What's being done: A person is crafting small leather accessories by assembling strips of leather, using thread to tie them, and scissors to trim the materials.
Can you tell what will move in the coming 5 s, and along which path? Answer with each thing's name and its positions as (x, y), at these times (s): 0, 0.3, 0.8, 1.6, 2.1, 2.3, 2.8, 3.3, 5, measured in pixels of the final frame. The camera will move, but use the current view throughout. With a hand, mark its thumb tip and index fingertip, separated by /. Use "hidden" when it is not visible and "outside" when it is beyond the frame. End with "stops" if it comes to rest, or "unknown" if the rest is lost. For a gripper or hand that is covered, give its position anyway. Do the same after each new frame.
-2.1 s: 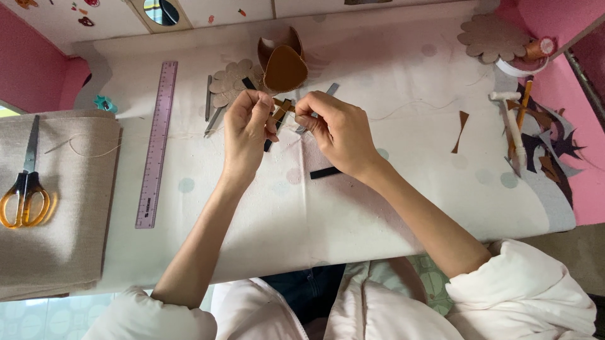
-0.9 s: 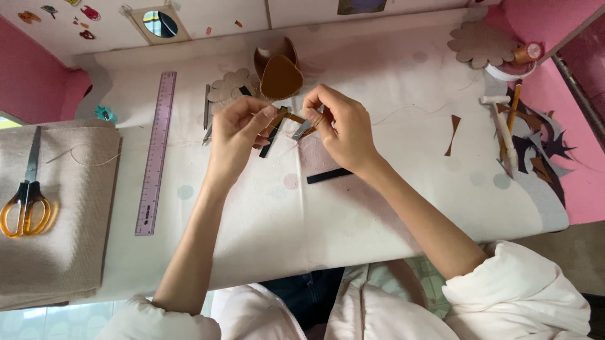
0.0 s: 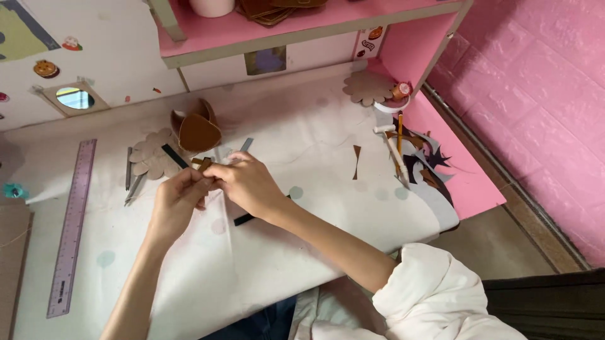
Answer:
orange-handled scissors: hidden hidden hidden (116, 243) (183, 223) (185, 221) (186, 221) outside outside
thin tan thread: (204, 176) (208, 180) (210, 179) (213, 177) (210, 178) (209, 178) (207, 179) (221, 160) (308, 157)
left hand: (207, 182)/(208, 187) (176, 197)/(183, 197) outside (148, 252)/(139, 241) (200, 240)/(196, 239) (197, 238)/(197, 238) (191, 240)/(196, 241) outside unknown
right hand: (216, 183)/(206, 177) (209, 182)/(213, 187) (216, 174)/(215, 177) (214, 174)/(214, 176) (209, 173)/(211, 177) (208, 171)/(210, 176) (206, 171)/(208, 176) (223, 156)/(225, 164) (431, 96)/(430, 108)

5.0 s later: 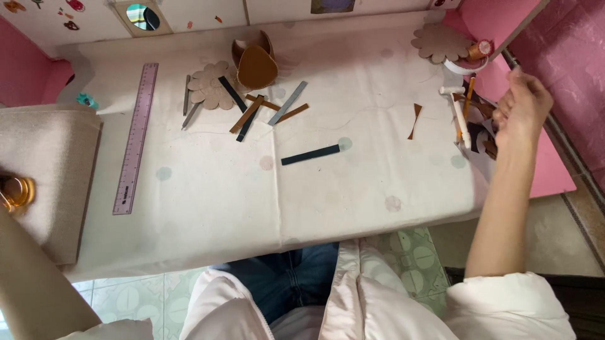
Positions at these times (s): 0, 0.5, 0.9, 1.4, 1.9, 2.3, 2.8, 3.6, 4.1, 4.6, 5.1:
black leather strip: (311, 155) (311, 155) (311, 155) (302, 167) (292, 166) (289, 141) (281, 137) (283, 135) (283, 137) (267, 126) (255, 114)
thin tan thread: (354, 121) (304, 128) (252, 134) (166, 146) (161, 162) stops
right hand: (516, 68)/(512, 82) (553, 56)/(557, 60) (363, 104)/(364, 103) (295, 172)/(298, 169) (296, 169)/(298, 164) (268, 132)/(271, 133) (266, 128)/(270, 128) (268, 124)/(272, 124) (266, 126)/(269, 125) (264, 143)/(262, 146) (266, 136)/(262, 147)

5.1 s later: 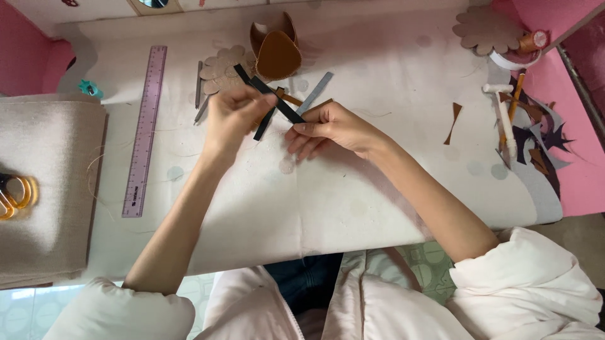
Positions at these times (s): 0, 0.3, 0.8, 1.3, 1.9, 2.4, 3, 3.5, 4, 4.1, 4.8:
black leather strip: (281, 104) (277, 105) (276, 105) (275, 104) (275, 103) (277, 103) (285, 111) (304, 128) (311, 127) (313, 129) (335, 110)
thin tan thread: (175, 154) (178, 153) (180, 154) (184, 153) (179, 153) (178, 153) (174, 152) (181, 151) (184, 151) (185, 151) (188, 157)
left hand: (269, 100)/(267, 100) (284, 111)/(281, 113) (284, 112)/(280, 116) (282, 112)/(279, 116) (279, 107)/(274, 114) (278, 103)/(275, 113) (259, 89)/(260, 93) (291, 111)/(288, 111) (285, 104)/(284, 105) (287, 107)/(284, 106) (244, 87)/(253, 86)
right hand: (291, 129)/(285, 140) (296, 105)/(285, 135) (293, 122)/(287, 132) (292, 134)/(288, 130) (293, 133)/(289, 131) (293, 134)/(289, 131) (299, 142)/(292, 137) (302, 118)/(290, 131) (294, 115)/(292, 121) (294, 115)/(293, 123) (314, 87)/(313, 95)

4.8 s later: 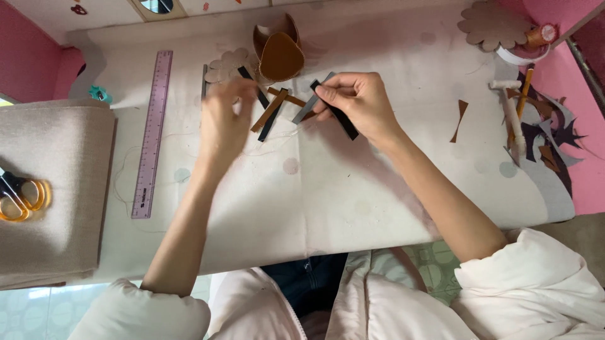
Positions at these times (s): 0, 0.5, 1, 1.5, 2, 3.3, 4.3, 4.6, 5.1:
orange-handled scissors: (11, 184) (11, 184) outside (54, 154) (274, 144) (271, 143) (140, 98) (133, 119) (133, 119)
black leather strip: (336, 110) (341, 102) (329, 108) (329, 108) (331, 112) (329, 114) (325, 108) (322, 112) (328, 111)
thin tan thread: (184, 159) (210, 159) stops
left hand: (245, 89)/(254, 87) (198, 92)/(196, 85) (2, 194)/(14, 213) (81, 173)/(70, 177) (267, 170)/(272, 149) (261, 164)/(266, 159) (143, 113)/(139, 112) (185, 108)/(191, 100) (331, 132)/(339, 140)
right hand: (314, 87)/(314, 96) (320, 78)/(320, 85) (308, 85)/(308, 94) (307, 89)/(306, 94) (305, 96)/(303, 99) (304, 102)/(299, 100) (308, 92)/(306, 99) (321, 84)/(318, 92) (332, 83)/(332, 86)

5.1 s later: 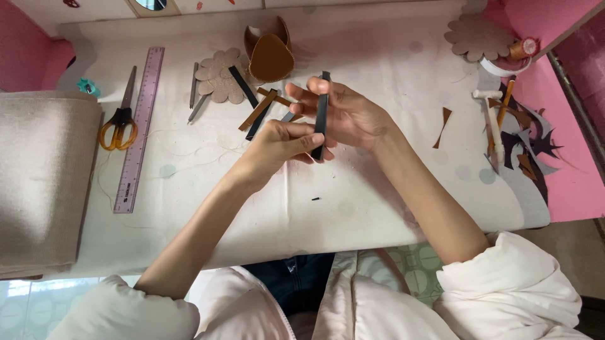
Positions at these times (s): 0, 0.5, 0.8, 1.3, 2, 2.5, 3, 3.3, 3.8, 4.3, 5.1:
black leather strip: (321, 115) (305, 112) (305, 114) (308, 113) (312, 111) (312, 110) (316, 110) (333, 102) (349, 97) (341, 103) (335, 110)
left hand: (324, 135)/(331, 143) (308, 131)/(313, 136) (310, 133)/(315, 136) (310, 141)/(311, 139) (309, 138)/(309, 138) (308, 136)/(308, 138) (313, 140)/(317, 140) (258, 100)/(269, 102) (146, 145)/(150, 139) (281, 137)/(275, 133) (294, 101)/(301, 102)
right hand: (326, 87)/(325, 90) (301, 90)/(292, 89) (301, 92)/(293, 94) (301, 87)/(294, 92) (312, 83)/(314, 89) (315, 82)/(315, 91) (315, 79)/(315, 88) (329, 73)/(333, 80) (339, 72)/(341, 78) (329, 81)/(334, 87) (320, 80)/(320, 90)

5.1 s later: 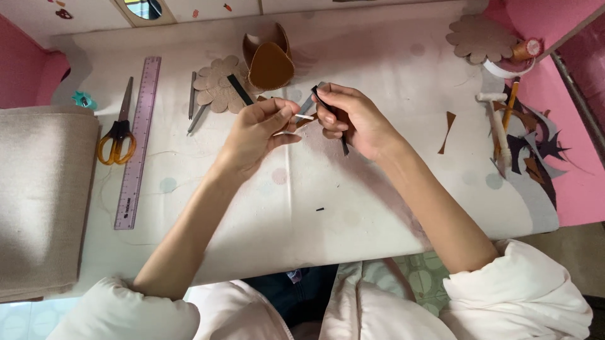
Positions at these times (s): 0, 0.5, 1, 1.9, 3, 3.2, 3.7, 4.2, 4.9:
black leather strip: (333, 118) (331, 118) (333, 114) (333, 115) (329, 122) (326, 122) (319, 124) stops
left hand: (291, 110)/(298, 110) (302, 115)/(302, 113) (295, 115)/(306, 101) (294, 112)/(306, 99) (293, 109)/(297, 102) (290, 107)/(295, 107) (288, 104)/(291, 105) (283, 102)/(287, 93) (288, 104)/(290, 95)
right hand: (317, 88)/(318, 98) (315, 92)/(318, 102) (319, 88)/(314, 99) (316, 91)/(315, 101) (308, 99)/(311, 109) (307, 100)/(309, 110) (298, 102)/(299, 110) (301, 103)/(297, 106) (304, 106)/(294, 106)

